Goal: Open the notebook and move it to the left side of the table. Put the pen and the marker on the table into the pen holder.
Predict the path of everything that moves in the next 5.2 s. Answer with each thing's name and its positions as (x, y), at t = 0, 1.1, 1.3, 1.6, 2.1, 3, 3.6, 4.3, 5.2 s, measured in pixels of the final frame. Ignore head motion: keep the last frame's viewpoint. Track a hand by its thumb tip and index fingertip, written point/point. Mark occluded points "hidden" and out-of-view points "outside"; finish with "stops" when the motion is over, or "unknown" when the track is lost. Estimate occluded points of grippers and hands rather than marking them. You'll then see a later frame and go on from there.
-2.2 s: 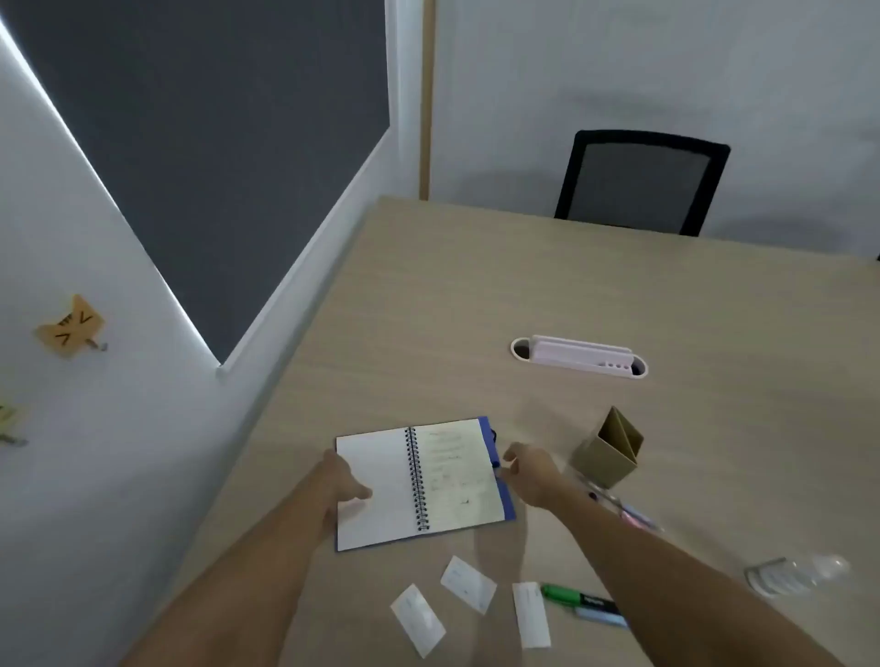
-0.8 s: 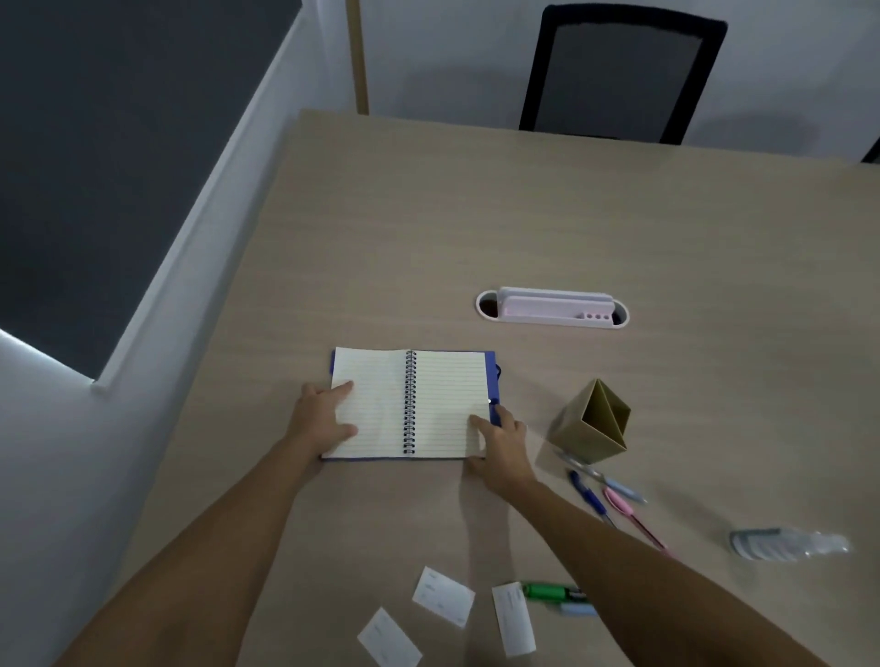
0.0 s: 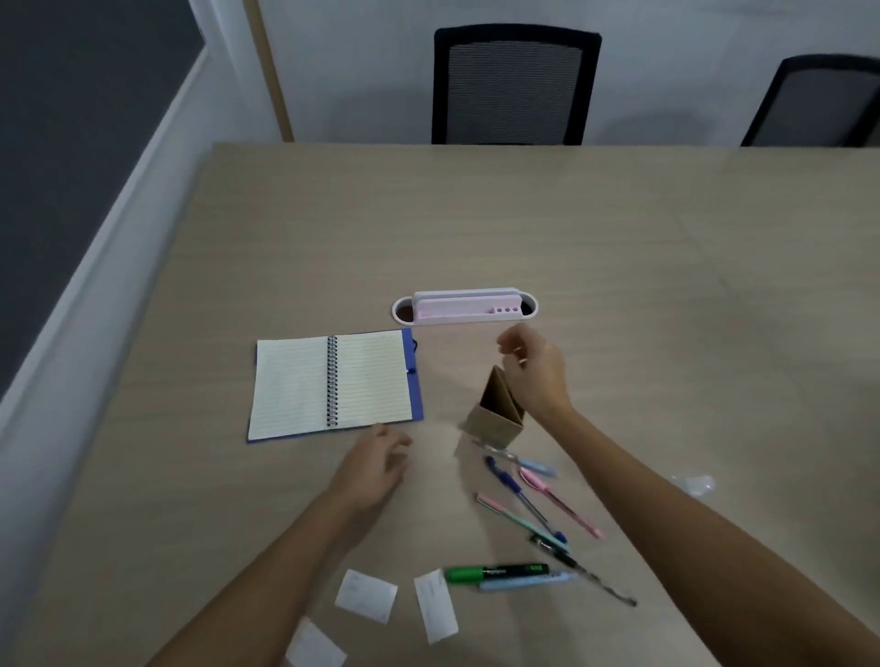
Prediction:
mint green and pink pen: (514, 518) (494, 403) (488, 400) (511, 382) stops
pink pen: (557, 501) (561, 423) (579, 375) (533, 387) (520, 379) stops
dark blue pen: (521, 496) (521, 496) (521, 496) (521, 496) (500, 478) (454, 368) stops
clear pale blue pen: (517, 459) (517, 459) (517, 459) (517, 459) (518, 458) (549, 383) hidden hidden hidden
green and black marker: (496, 572) (496, 572) (496, 572) (496, 572) (496, 572) (496, 572) (491, 561) (430, 322) (453, 352)
black patterned pen: (583, 571) (583, 571) (583, 571) (583, 571) (583, 571) (583, 571) (584, 566) (579, 352) (499, 306)
light blue pen: (525, 582) (525, 582) (525, 582) (525, 582) (525, 582) (525, 582) (525, 582) (525, 582) (549, 603)
left hand: (402, 465)/(408, 446) (481, 390)/(476, 386) (487, 399)/(489, 399) (483, 387)/(485, 384) (502, 476)/(500, 463) (476, 374)/(476, 370) (471, 579)/(483, 566) (463, 344)/(455, 331) (484, 401)/(471, 382)
right hand: (516, 357)/(500, 346) (576, 444)/(571, 438) (589, 384)/(586, 376) (537, 399)/(536, 394) (539, 460)/(535, 456) (545, 383)/(549, 389) (557, 555)/(562, 534) (611, 343)/(611, 334) (525, 595)/(532, 577)

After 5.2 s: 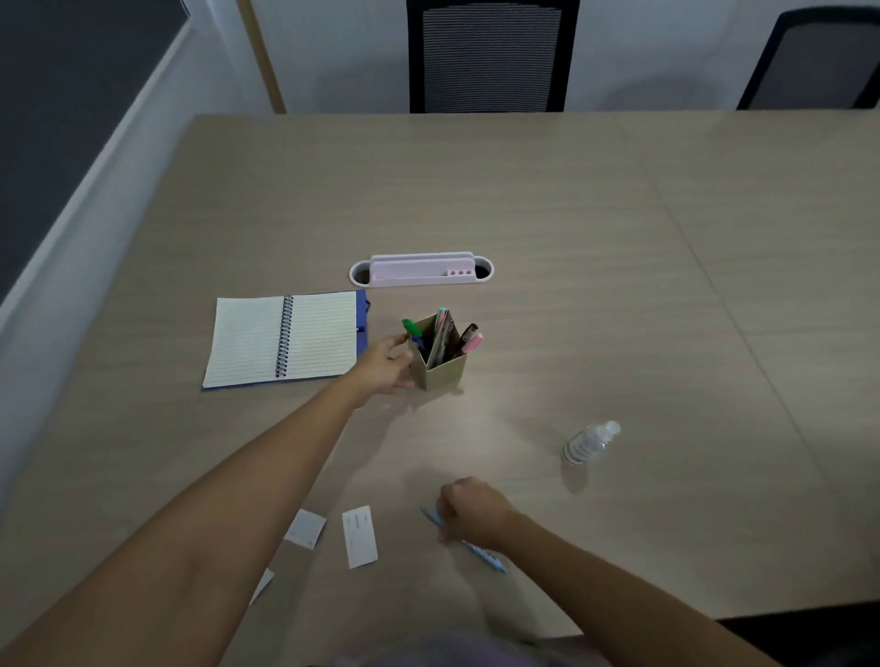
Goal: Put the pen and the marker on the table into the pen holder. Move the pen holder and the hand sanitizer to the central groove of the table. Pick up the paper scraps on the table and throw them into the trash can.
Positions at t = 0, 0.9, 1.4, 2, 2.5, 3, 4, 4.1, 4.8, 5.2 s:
cardboard pen holder: (437, 355) (433, 340) (427, 302) (416, 281) stops
light blue pen: (466, 540) (444, 324) (429, 267) stops
clear hand sanitizer bottle: (590, 441) (590, 441) (590, 441) (590, 441) (590, 441) (589, 441) (468, 274) stops
white paper scrap: (261, 584) (261, 584) (261, 584) (261, 584) (261, 584) (261, 584) (261, 584) (261, 584) (244, 574) (251, 569)
left hand: (412, 352)/(407, 336) (409, 320)/(411, 312) (403, 295)/(405, 292) (391, 276)/(393, 267) (426, 391)/(419, 374) (443, 424)/(422, 387) (442, 425)/(422, 388) (443, 425)/(424, 388) (250, 576)/(232, 548) (269, 591)/(235, 559)
right hand: (443, 532)/(454, 518) (443, 312)/(438, 304) (463, 317)/(446, 312) (448, 299)/(428, 290) (488, 401)/(480, 389) (556, 465)/(578, 465) (451, 301)/(469, 288) (462, 318)/(480, 297) (362, 526)/(371, 493) (360, 556)/(366, 525)

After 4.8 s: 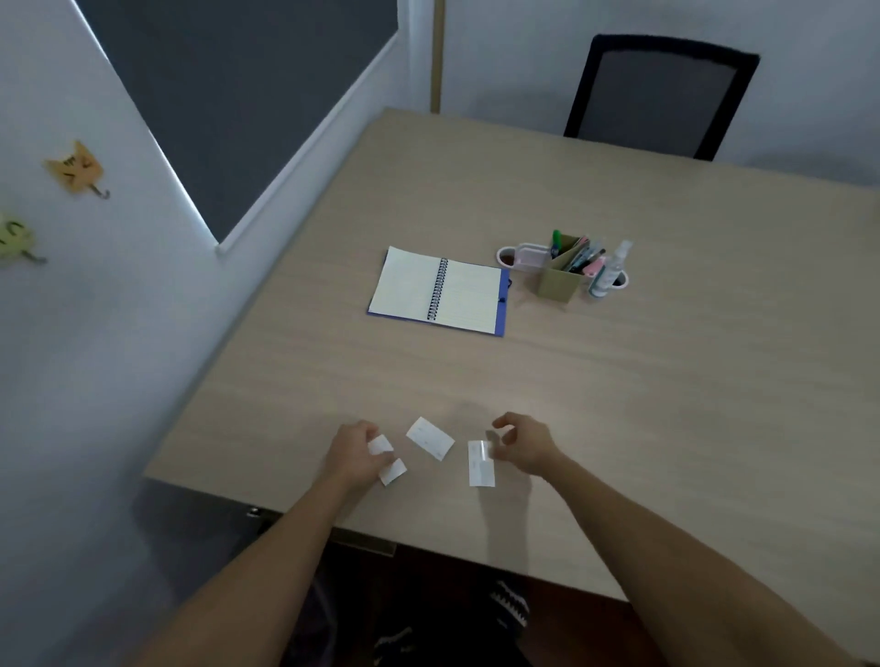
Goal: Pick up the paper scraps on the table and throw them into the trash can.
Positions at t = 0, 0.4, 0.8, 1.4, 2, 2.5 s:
white paper scrap: (386, 459) (388, 459) (324, 483) (251, 663) outside (238, 659)
white paper scrap: (430, 439) (430, 439) (424, 440) (413, 441) (255, 603) (268, 626)
long white paper scrap: (481, 463) (485, 467) (444, 442) (421, 451) (264, 602) (271, 623)
left hand: (394, 461)/(377, 438) (405, 479)/(376, 448) (325, 482)/(321, 484) (253, 658)/(253, 652) outside outside
right hand: (490, 452)/(497, 431) (480, 479)/(486, 457) (449, 458)/(409, 421) (413, 469)/(411, 436) (245, 599)/(243, 587) (266, 626)/(266, 605)

